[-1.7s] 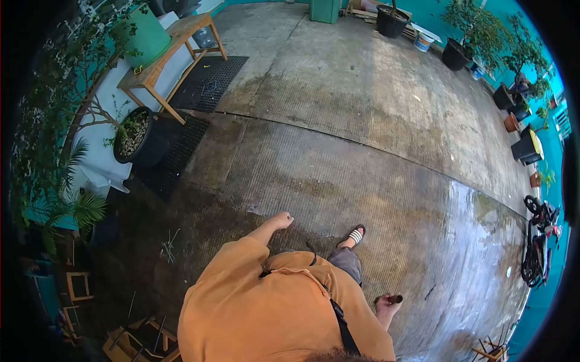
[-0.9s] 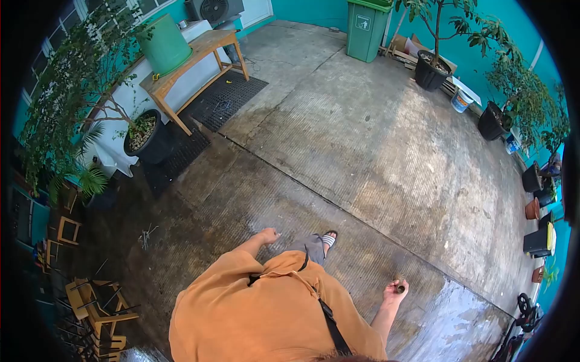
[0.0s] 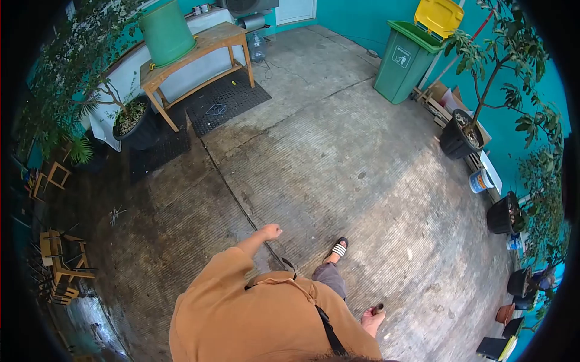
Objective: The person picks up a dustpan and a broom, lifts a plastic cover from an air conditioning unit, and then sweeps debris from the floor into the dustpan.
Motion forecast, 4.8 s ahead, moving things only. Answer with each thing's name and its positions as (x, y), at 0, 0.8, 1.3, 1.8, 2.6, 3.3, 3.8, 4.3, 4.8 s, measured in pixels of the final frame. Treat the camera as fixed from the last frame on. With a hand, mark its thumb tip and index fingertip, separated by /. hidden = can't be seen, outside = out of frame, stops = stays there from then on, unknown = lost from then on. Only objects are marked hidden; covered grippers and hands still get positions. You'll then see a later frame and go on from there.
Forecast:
stick broom with bamboo handle: (377, 310) (398, 128) (373, 78) (356, 48) (328, 22) (311, 13) (303, 7) (301, 9) (298, 5)
left hand: (282, 231)/(278, 231) (298, 195)/(294, 196) (297, 100)/(297, 103) (292, 78)/(290, 81) (261, 14)/(260, 17) outside outside outside outside
right hand: (385, 308)/(380, 307) (399, 135)/(399, 138) (376, 82)/(376, 85) (358, 50)/(358, 52) (329, 22)/(329, 24) (311, 12)/(311, 13) (304, 6)/(304, 6) (301, 9)/(302, 9) (297, 5)/(298, 5)

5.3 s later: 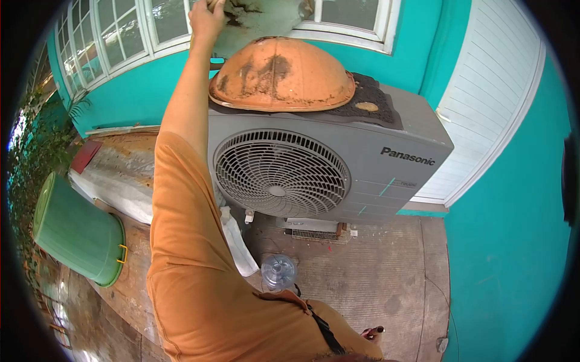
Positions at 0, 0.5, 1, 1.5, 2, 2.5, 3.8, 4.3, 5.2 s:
stick broom with bamboo handle: (374, 331) (378, 319) (378, 306) (370, 307) (339, 353) outside hidden hidden (69, 330)
tan plastic dustpan with white inside: (256, 18) (167, 57) (97, 154) outside outside outside hidden hidden (93, 355)
left hand: (225, 1)/(212, 0) (117, 54)/(117, 59) (51, 167)/(55, 168) unknown
right hand: (373, 329)/(373, 331) (374, 314)/(374, 317) (378, 303)/(377, 309) (370, 308)/(371, 309) (333, 350)/(336, 350) outside unknown

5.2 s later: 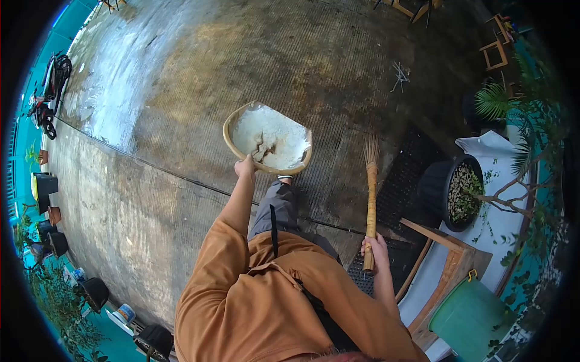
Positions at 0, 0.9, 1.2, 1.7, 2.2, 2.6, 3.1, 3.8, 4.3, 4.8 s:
stick broom with bamboo handle: (372, 204) (392, 114) (390, 112) (408, 107) (407, 72) (373, 57) (368, 34) (397, 5) (403, 0) outside
tan plastic dustpan with white inside: (268, 138) (321, 104) (330, 106) stops
left hand: (251, 154)/(250, 159) (319, 100)/(316, 103) (334, 101)/(333, 106) (326, 108)/(320, 111) (293, 164)/(291, 175) (225, 68)/(229, 79) (216, 20)/(215, 30) outside outside outside
right hand: (368, 238)/(368, 234) (402, 148)/(406, 141) (403, 140)/(405, 134) (420, 135)/(419, 130) (414, 94)/(412, 90) (379, 75)/(381, 76) (374, 47)/(377, 51) (394, 8)/(395, 13) outside/(387, 2) outside

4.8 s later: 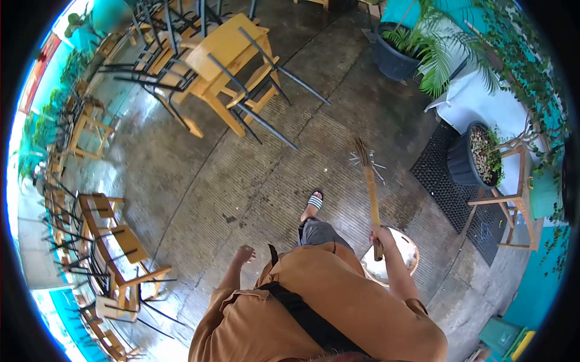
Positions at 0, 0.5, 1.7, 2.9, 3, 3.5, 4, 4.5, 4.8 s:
stick broom with bamboo handle: (372, 195) (364, 137) (388, 207) (373, 238) (379, 253) (372, 239) (364, 225) (371, 248) (373, 234)
bunch of thin white straw debris: (367, 164) (367, 164) (409, 185) (411, 231) (413, 232) (410, 243) stops
left hand: (252, 248)/(253, 251) (244, 188)/(244, 192) (279, 145)/(276, 148) (295, 141)/(291, 145) (294, 143)/(291, 146) (300, 147)/(296, 149) (296, 153)/(293, 155) (295, 155)/(292, 158) (299, 151)/(297, 154)
right hand: (373, 225)/(373, 229) (359, 150)/(355, 154) (377, 215)/(377, 219) (358, 250)/(359, 253) (362, 260)/(364, 263) (359, 253)/(359, 255) (352, 244)/(352, 246) (353, 260)/(356, 264) (355, 246)/(358, 250)

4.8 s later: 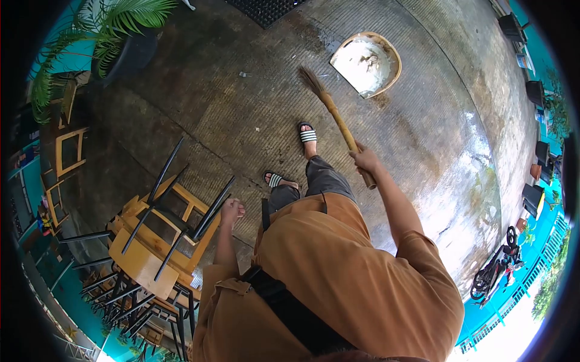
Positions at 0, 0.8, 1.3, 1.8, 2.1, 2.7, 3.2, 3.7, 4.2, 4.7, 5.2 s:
stick broom with bamboo handle: (342, 124) (352, 97) (350, 111) (344, 154) (348, 147) (390, 134) (405, 136) (411, 138) (428, 150) (390, 134) (305, 168)
left hand: (237, 201)/(240, 201) (237, 215)/(241, 216) (231, 208)/(234, 209) (241, 217)/(244, 219) (252, 229)/(255, 230) (291, 217)/(293, 218) (298, 218)/(300, 219) (299, 213)/(301, 214) (302, 213)/(303, 214) (299, 221)/(300, 220) (300, 250)/(304, 251)
right hand: (353, 155)/(358, 145) (389, 126)/(377, 109) (375, 143)/(372, 127) (366, 189)/(373, 180) (384, 170)/(382, 157) (418, 168)/(417, 154) (431, 168)/(430, 155) (436, 169)/(436, 155) (451, 175)/(450, 162) (427, 162)/(425, 150) (330, 175)/(323, 164)

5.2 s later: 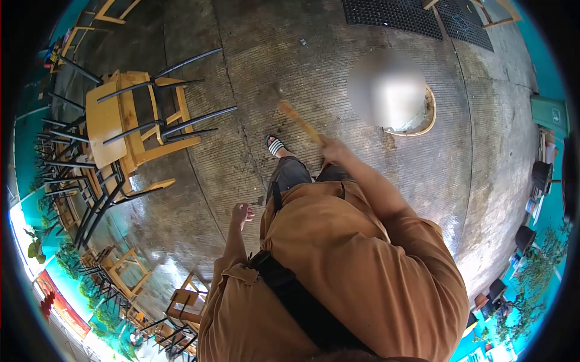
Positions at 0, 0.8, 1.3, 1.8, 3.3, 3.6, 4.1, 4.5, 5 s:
stick broom with bamboo handle: (306, 127) (284, 71) (326, 112) (396, 160) (410, 169) (428, 170) (384, 224) (320, 275) (340, 248)
left hand: (247, 202)/(249, 206) (232, 191)/(234, 194) (233, 189)/(235, 194) (249, 170)/(250, 173) (275, 170)/(276, 174) (279, 159)/(279, 161) (306, 121)/(303, 124) (345, 124)/(342, 124) (328, 154)/(323, 152)
right hand: (323, 147)/(322, 135) (290, 87)/(293, 80) (333, 142)/(339, 128) (395, 192)/(400, 178) (416, 209)/(420, 197) (424, 210)/(429, 200) (359, 259)/(360, 261) (302, 277)/(298, 276) (317, 262)/(315, 258)

